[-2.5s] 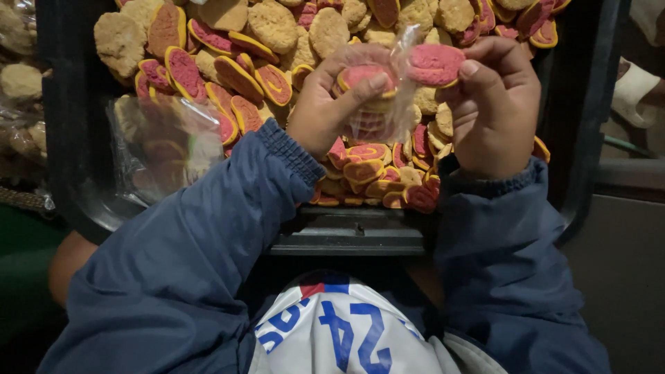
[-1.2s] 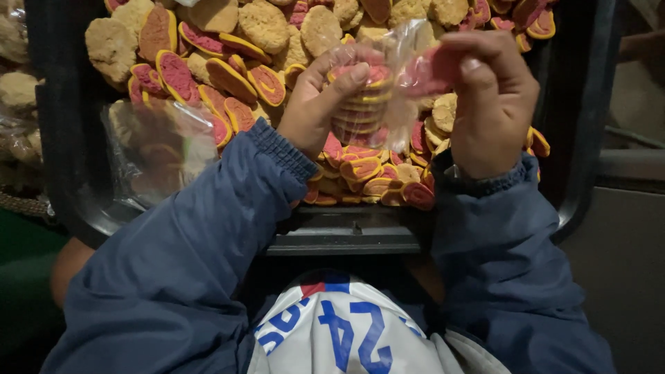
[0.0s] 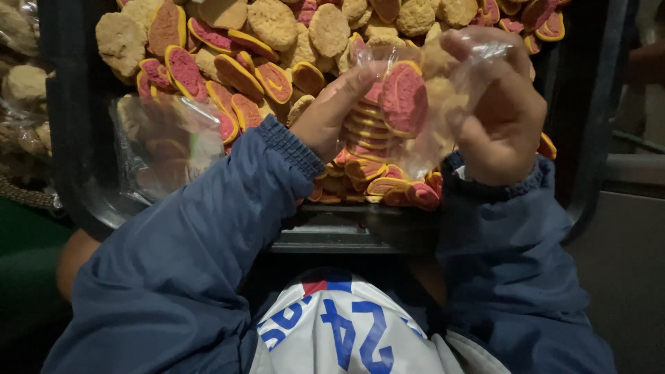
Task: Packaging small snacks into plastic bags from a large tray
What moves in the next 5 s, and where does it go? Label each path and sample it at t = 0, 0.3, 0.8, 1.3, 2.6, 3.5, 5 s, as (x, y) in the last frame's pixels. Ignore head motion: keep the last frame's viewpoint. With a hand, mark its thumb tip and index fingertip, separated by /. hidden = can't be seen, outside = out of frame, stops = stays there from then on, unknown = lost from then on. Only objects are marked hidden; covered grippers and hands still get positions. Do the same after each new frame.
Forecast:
clear plastic bag of pink cookies: (393, 114) (385, 117) (387, 120) (387, 114) (375, 91) (373, 108) (381, 116)
pink and yellow swirl cookie: (404, 99) (392, 101) (392, 90) (378, 83) (363, 58) hidden hidden
pink and yellow swirl cookie: hidden hidden hidden hidden (449, 55) (389, 82) (371, 75)
left hand: (373, 74)/(403, 77) (368, 70)/(399, 83) (361, 69)/(405, 99) (367, 70)/(399, 79) (345, 53)/(366, 54) (368, 77)/(390, 74) (353, 53)/(391, 81)
right hand: (449, 108)/(446, 51) (403, 121)/(401, 85) (410, 106)/(416, 67) (436, 85)/(427, 78) (482, 45)/(483, 39) (411, 87)/(407, 73) (431, 108)/(424, 60)

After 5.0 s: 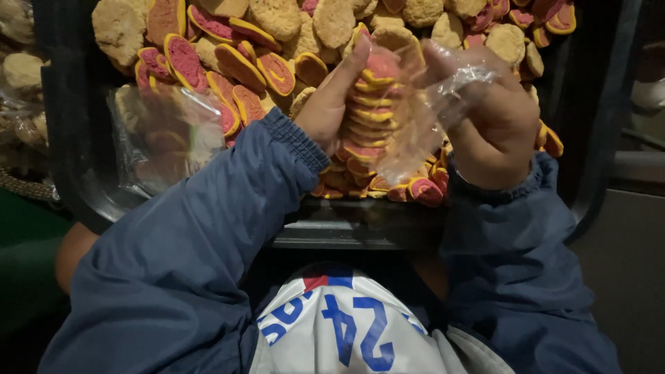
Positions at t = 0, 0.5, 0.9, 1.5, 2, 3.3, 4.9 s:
clear plastic bag of pink cookies: (390, 109) (370, 83) (370, 85) (362, 71) (378, 86) (381, 89) (394, 108)
pink and yellow swirl cookie: hidden hidden hidden hidden (484, 35) (356, 103) (362, 96)
left hand: (362, 42)/(400, 72) (326, 29)/(369, 62) (326, 28)/(367, 63) (322, 23)/(366, 38) (338, 31)/(373, 57) (358, 39)/(398, 61) (364, 54)/(381, 60)
right hand: (443, 101)/(437, 50) (384, 144)/(356, 87) (375, 170)/(353, 128) (390, 131)/(371, 95) (501, 66)/(506, 34) (410, 126)/(401, 117) (614, 87)/(607, 110)

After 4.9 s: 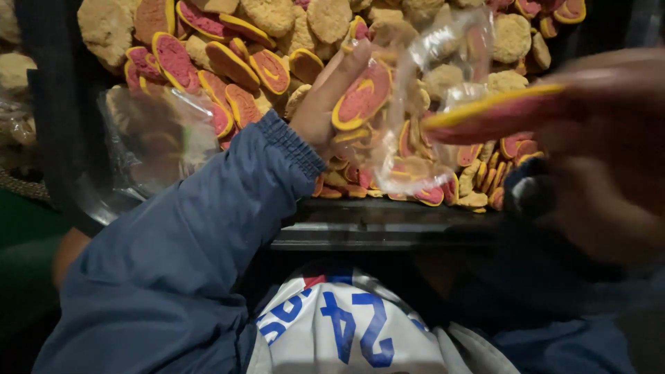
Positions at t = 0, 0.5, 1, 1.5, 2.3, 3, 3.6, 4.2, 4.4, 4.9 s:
clear plastic bag of pink cookies: (395, 109) (387, 112) (390, 104) (386, 109) (404, 122) (441, 153) (422, 176) (410, 327) (392, 225) (407, 79)
pink and yellow swirl cookie: (362, 97) (357, 97) (361, 111) (351, 116) hidden hidden hidden hidden hidden hidden
pink and yellow swirl cookie: (495, 114) (413, 102) (393, 108) (377, 105) (379, 103) hidden hidden hidden hidden hidden
left hand: (362, 54)/(382, 58) (363, 44)/(415, 71) (366, 58)/(398, 70) (378, 57)/(407, 89) (380, 63)/(370, 45) (422, 142)/(388, 129) (402, 174)/(360, 155) (385, 357)/(350, 304) (364, 183)/(312, 168) (351, 121)/(323, 124)
right hand: (631, 87)/(622, 112) (447, 90)/(443, 73) (430, 88)/(458, 24) (397, 153)/(400, 79) (459, 97)/(447, 105) (563, 130)/(505, 124) (469, 211)/(487, 196) (510, 353)/(481, 297) (463, 196)/(505, 186) (452, 130)/(462, 122)

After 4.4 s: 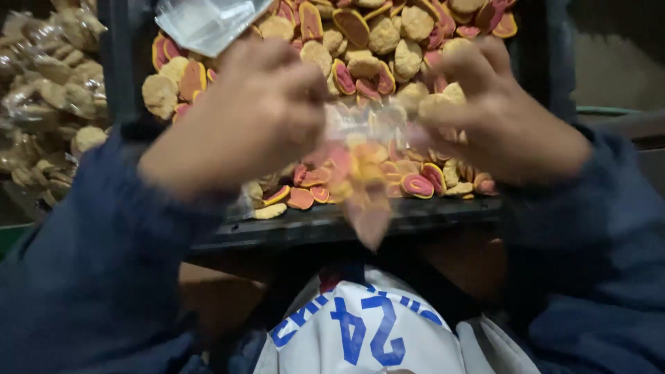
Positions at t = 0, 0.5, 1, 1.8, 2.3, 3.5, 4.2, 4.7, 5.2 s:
clear plastic bag of pink cookies: (364, 171) (358, 77) (370, 68) (374, 94) (377, 92) (350, 72) (360, 83) (364, 93) (360, 98)
left hand: (339, 144)/(303, 137) (325, 107)/(309, 117) (363, 51)/(355, 30) (374, 78)/(373, 64) (367, 70)/(370, 58) (313, 39)/(328, 35) (361, 64)/(358, 64) (364, 69)/(357, 58) (358, 74)/(343, 70)
right hand: (409, 145)/(435, 133) (397, 106)/(404, 101) (401, 35)/(398, 33) (384, 67)/(383, 70) (379, 61)/(384, 70) (378, 53)/(391, 64) (372, 67)/(370, 67) (365, 66)/(369, 68) (358, 71)/(368, 75)

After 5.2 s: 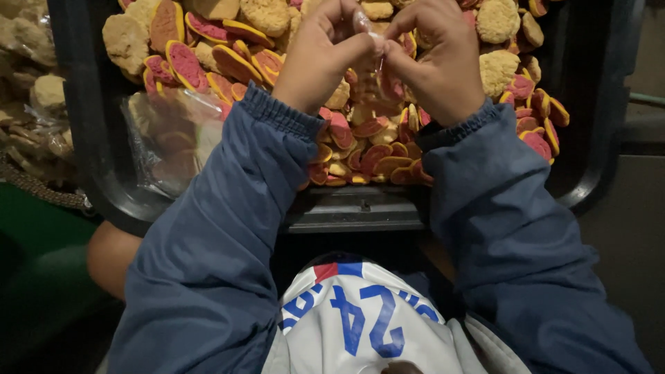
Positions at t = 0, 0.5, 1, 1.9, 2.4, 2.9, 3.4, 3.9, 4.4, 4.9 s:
clear plastic bag of pink cookies: (378, 73) (380, 61) (391, 49) (371, 94) (384, 82) (376, 66) (382, 63) (397, 44) (376, 18) outside
left hand: (379, 41)/(361, 34) (379, 21)/(367, 20) (363, 9)/(357, 30) (377, 53)/(362, 45) (391, 39)/(394, 5) (384, 36)/(366, 40) (387, 34)/(376, 40) (393, 32)/(367, 42) (388, 29)/outside outside
right hand: (380, 37)/(392, 43) (382, 22)/(385, 27) outside (389, 34)/(394, 41) (398, 29)/(392, 25) (388, 32)/(396, 32) (388, 30)/(401, 35) (428, 13)/(437, 22) outside outside

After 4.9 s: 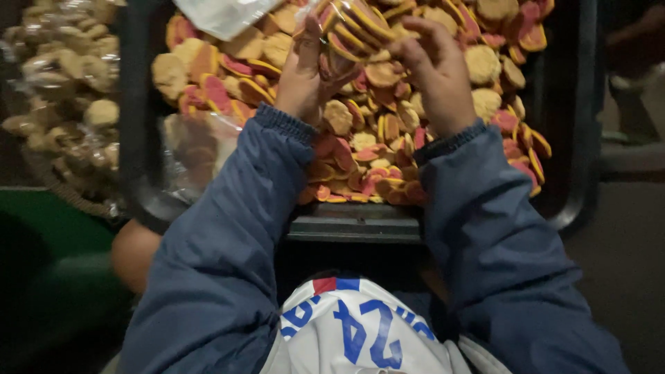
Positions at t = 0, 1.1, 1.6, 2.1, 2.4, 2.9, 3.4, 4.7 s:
empty clear plastic bag: (197, 152) (197, 152) (197, 152) (197, 152) (197, 152) (197, 152) (197, 152) (219, 149)
right hand: (407, 42)/(403, 23) (386, 65)/(388, 54) (381, 77)/(386, 70) (383, 81)/(386, 76) (377, 88)/(379, 77) (377, 87)/(379, 85) (380, 82)/(383, 77) (372, 98)/(369, 84)

